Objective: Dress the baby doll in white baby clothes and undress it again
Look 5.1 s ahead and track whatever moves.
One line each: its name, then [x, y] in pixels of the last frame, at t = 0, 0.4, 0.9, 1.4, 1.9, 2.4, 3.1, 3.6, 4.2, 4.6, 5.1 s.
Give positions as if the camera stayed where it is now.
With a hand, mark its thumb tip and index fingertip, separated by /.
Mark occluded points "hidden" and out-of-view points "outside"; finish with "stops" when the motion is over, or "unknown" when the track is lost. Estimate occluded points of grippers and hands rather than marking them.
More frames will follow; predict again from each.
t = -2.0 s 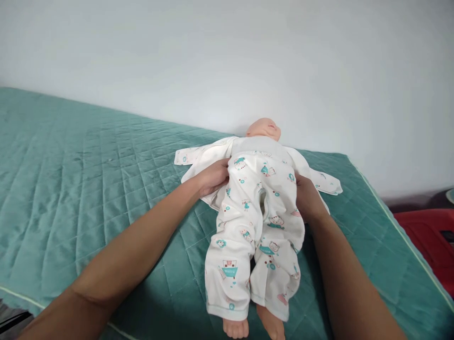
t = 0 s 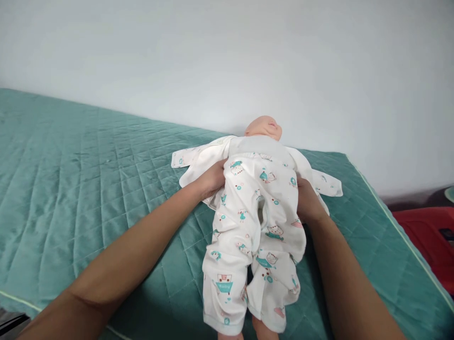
left hand: [249, 170]/[250, 166] [243, 164]/[248, 165] [239, 170]/[243, 172] [231, 154]/[234, 155] [247, 167]/[242, 165] [246, 166]/[241, 167] [248, 164]/[242, 167] [252, 151]/[244, 155] [253, 145]/[246, 148] [247, 149]/[247, 150] [240, 143]/[240, 143]
right hand: [271, 186]/[269, 182] [278, 177]/[273, 182] [274, 182]/[272, 184] [288, 172]/[291, 170] [282, 173]/[282, 168] [283, 169]/[275, 170] [270, 176]/[277, 177] [274, 160]/[278, 170] [277, 151]/[282, 161] [286, 155]/[285, 159] [281, 155]/[279, 165]

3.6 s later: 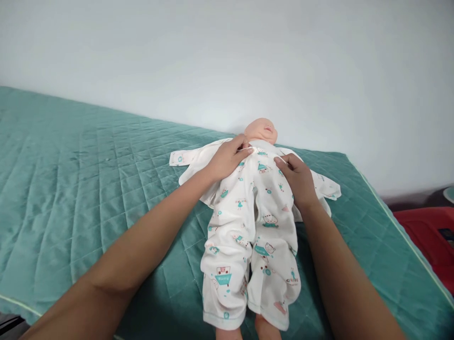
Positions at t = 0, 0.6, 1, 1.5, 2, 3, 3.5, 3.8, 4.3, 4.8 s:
white printed baby pants: [252, 229] [252, 224] [254, 225] [252, 225] [251, 224] [249, 225] [249, 223] stops
left hand: [252, 150]/[245, 153] [254, 144]/[247, 147] [247, 148]/[247, 149] [241, 142]/[241, 142] [231, 157]/[236, 157] [231, 144]/[231, 146] [235, 150]/[253, 145] [232, 159]/[242, 147] [202, 219]/[214, 208] [205, 314]/[213, 303]
right hand: [275, 159]/[279, 169] [278, 150]/[282, 160] [286, 154]/[285, 159] [281, 154]/[279, 164] [282, 156]/[277, 163] [285, 154]/[281, 159] [282, 160]/[280, 159] unknown

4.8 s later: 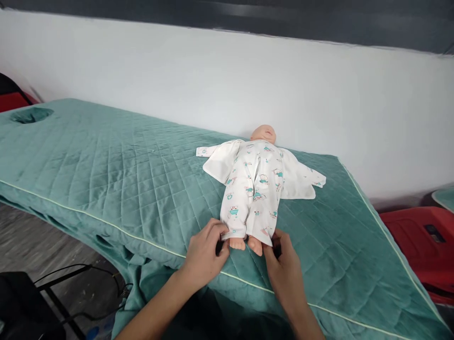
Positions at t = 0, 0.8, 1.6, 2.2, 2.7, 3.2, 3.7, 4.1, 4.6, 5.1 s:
left hand: [224, 241]/[229, 234] [216, 240]/[217, 245] [231, 156]/[233, 156] [237, 155]/[240, 156] [240, 152]/[241, 154] [240, 144]/[238, 147] [247, 145]/[246, 146] [258, 142]/[249, 145] [252, 139]/[247, 142] [254, 140]/[248, 144]
right hand: [263, 238]/[263, 233] [270, 254]/[270, 241] [283, 167]/[283, 164] [274, 148]/[275, 155] [273, 149]/[270, 154] [279, 146]/[282, 157] [275, 146]/[276, 152] [272, 146]/[277, 156] [275, 146]/[278, 154] [278, 147]/[281, 154]

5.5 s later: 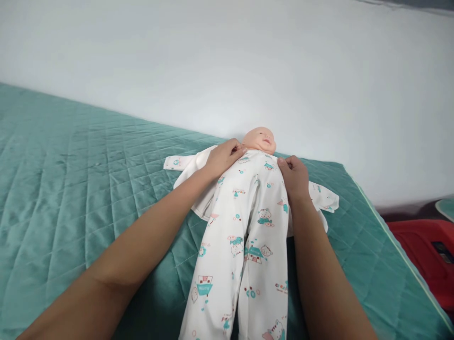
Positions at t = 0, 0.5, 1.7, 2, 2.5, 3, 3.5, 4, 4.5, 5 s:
white printed baby pants: [243, 236] [244, 236] [243, 238] [245, 235] [250, 229] [251, 236] [241, 276] stops
white printed baby shirt: [197, 166] [197, 166] [197, 166] [197, 166] [197, 166] [197, 166] [203, 177] [210, 179] [251, 190] [247, 194]
left hand: [245, 149]/[239, 154] [241, 149]/[241, 152] [222, 174]/[229, 164] [224, 231]/[233, 213] [234, 229]/[238, 218] [231, 232]/[234, 221] [183, 213]/[199, 208] [179, 194]/[179, 198] [250, 246]/[262, 233] [236, 247]/[244, 244]
right hand: [280, 160]/[284, 169] [277, 158]/[280, 160] [280, 198]/[284, 179] [275, 239]/[271, 220] [267, 235]/[263, 233] [268, 256]/[262, 252] [280, 256]/[274, 257] [315, 222]/[323, 221] [333, 226]/[337, 232] [266, 244]/[279, 233]

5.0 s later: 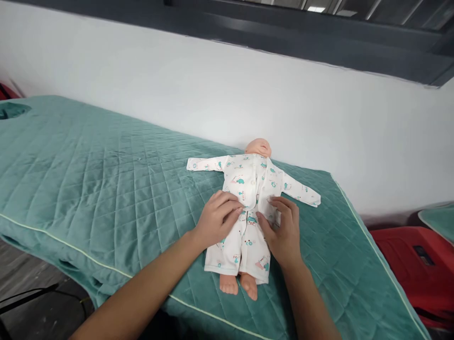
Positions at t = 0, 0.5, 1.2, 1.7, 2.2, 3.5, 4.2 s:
left hand: [240, 209]/[245, 210] [225, 191]/[228, 197] [221, 183]/[224, 189] [257, 152]/[256, 158] [257, 152]/[257, 154] [259, 155]/[258, 152] [257, 159]/[257, 150]
right hand: [260, 213]/[268, 204] [271, 201]/[267, 201] [285, 198]/[282, 195] [263, 158]/[267, 164] [266, 151]/[265, 155] [256, 160]/[255, 156] [255, 161]/[255, 154]

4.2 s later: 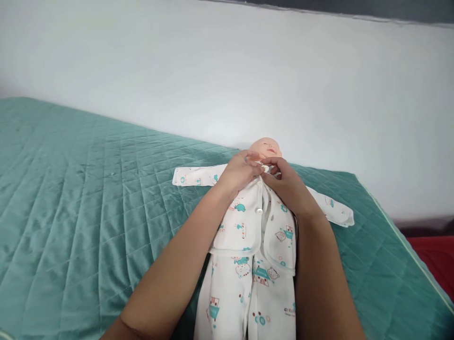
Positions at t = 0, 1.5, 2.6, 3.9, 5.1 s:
left hand: [265, 170]/[264, 156] [261, 171]/[266, 160] [258, 166]/[272, 167] [259, 186]/[264, 184] [268, 187]/[265, 189]
right hand: [262, 172]/[261, 162] [263, 173]/[263, 163] [282, 171]/[268, 170] [267, 198]/[273, 191] [271, 188]/[270, 188]

